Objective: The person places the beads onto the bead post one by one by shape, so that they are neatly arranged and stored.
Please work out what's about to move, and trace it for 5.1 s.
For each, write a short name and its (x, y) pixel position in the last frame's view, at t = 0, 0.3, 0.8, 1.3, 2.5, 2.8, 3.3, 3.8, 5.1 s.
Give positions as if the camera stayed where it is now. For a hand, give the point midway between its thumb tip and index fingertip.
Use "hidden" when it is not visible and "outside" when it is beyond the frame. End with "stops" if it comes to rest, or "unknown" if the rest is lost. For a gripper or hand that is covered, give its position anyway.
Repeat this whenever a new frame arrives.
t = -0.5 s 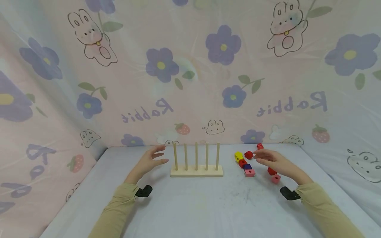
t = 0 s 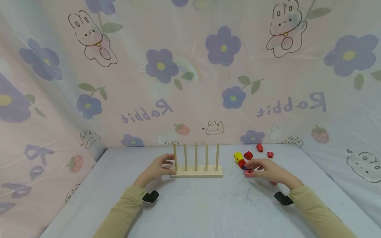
pink square bead: (249, 174) (249, 174) (249, 173) (250, 174) (223, 146) (210, 138) (190, 139) (179, 142) (178, 158)
right hand: (250, 173) (250, 174) (248, 174) (249, 175) (223, 149) (210, 139) (189, 140) (178, 141) (181, 155)

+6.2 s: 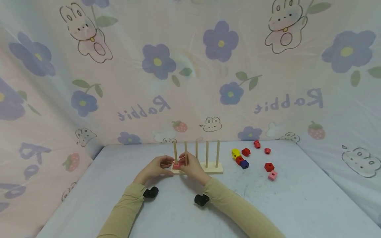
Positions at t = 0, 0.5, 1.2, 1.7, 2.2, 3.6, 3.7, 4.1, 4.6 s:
pink square bead: (273, 175) (273, 175) (273, 175) (273, 175) (272, 176) (245, 156) (238, 151) (215, 136) (190, 140)
right hand: (182, 164) (190, 165) (232, 156) (259, 161) (270, 172) (245, 159) (239, 154) (217, 137) (190, 141)

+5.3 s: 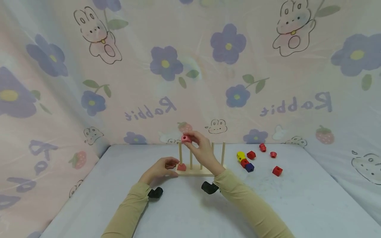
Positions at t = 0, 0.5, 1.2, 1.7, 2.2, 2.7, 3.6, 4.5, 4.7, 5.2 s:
pink square bead: (186, 139) (183, 140) (180, 150) (181, 163) stops
right hand: (186, 139) (182, 139) (183, 148) (184, 163) (186, 164) (197, 169) (262, 153) (281, 172) (280, 173) (278, 168)

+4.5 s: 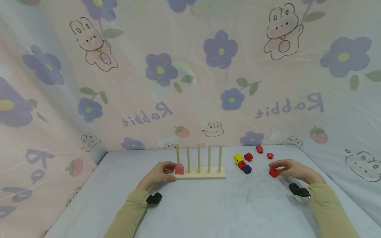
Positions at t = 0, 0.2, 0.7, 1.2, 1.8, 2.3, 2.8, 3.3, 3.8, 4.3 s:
red cube bead: (274, 172) (272, 173) (272, 167) (254, 148) (217, 140) (193, 141) (188, 143) (188, 147) (188, 159) (189, 168)
right hand: (277, 172) (276, 174) (274, 169) (257, 149) (219, 140) (196, 142) (190, 143) (191, 148) (192, 159) (193, 168)

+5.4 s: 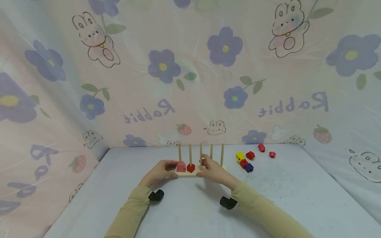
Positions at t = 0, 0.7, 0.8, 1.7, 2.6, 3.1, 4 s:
dark purple cube bead: (249, 168) (249, 168) (249, 168) (249, 168) (248, 168) (252, 169) (244, 153)
right hand: (199, 165) (233, 164) (239, 161) (253, 161) (250, 168) (254, 169) (247, 152)

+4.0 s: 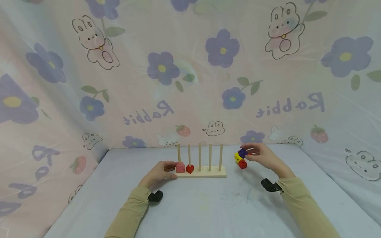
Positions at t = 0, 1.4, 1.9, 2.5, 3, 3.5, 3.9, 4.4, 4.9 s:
dark purple cube bead: (242, 153) (191, 140) (190, 142) (189, 145) (189, 155) (190, 164) stops
right hand: (246, 153) (193, 141) (193, 143) (191, 145) (193, 156) (194, 165) (199, 168) (217, 168) (243, 159)

